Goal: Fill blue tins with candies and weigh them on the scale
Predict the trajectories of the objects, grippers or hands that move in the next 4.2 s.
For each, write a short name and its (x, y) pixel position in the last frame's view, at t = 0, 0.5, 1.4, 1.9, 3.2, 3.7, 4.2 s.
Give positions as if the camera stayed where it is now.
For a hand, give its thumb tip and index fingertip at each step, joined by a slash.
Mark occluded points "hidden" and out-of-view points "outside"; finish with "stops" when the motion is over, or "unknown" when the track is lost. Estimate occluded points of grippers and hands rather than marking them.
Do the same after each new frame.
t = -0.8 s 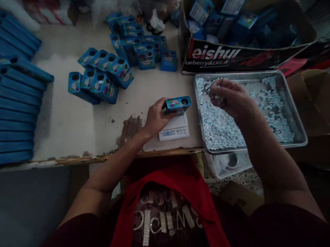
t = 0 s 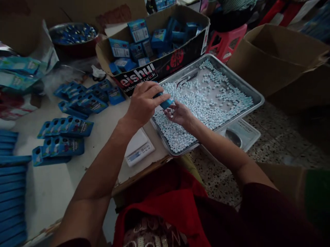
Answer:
blue candy tin: (164, 100) (160, 99) (124, 136) stops
handful of pale blue candies: (171, 111) (171, 111) (173, 107) (181, 114) (167, 116) hidden hidden
left hand: (161, 98)/(169, 96) (160, 105)/(168, 105) (129, 140)/(118, 133) (85, 176)/(77, 172) (109, 159)/(98, 151) stops
right hand: (176, 101)/(169, 104) (173, 101)/(169, 104) (168, 102)/(166, 100) (169, 105)/(179, 108) (158, 115)/(161, 111) (103, 131)/(114, 129) (134, 103)/(140, 101)

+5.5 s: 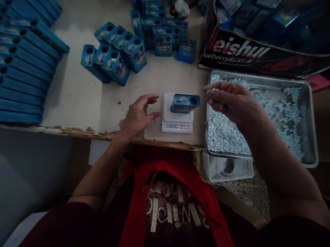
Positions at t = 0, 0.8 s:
right hand: (204, 89)/(206, 91) (190, 100)/(191, 95)

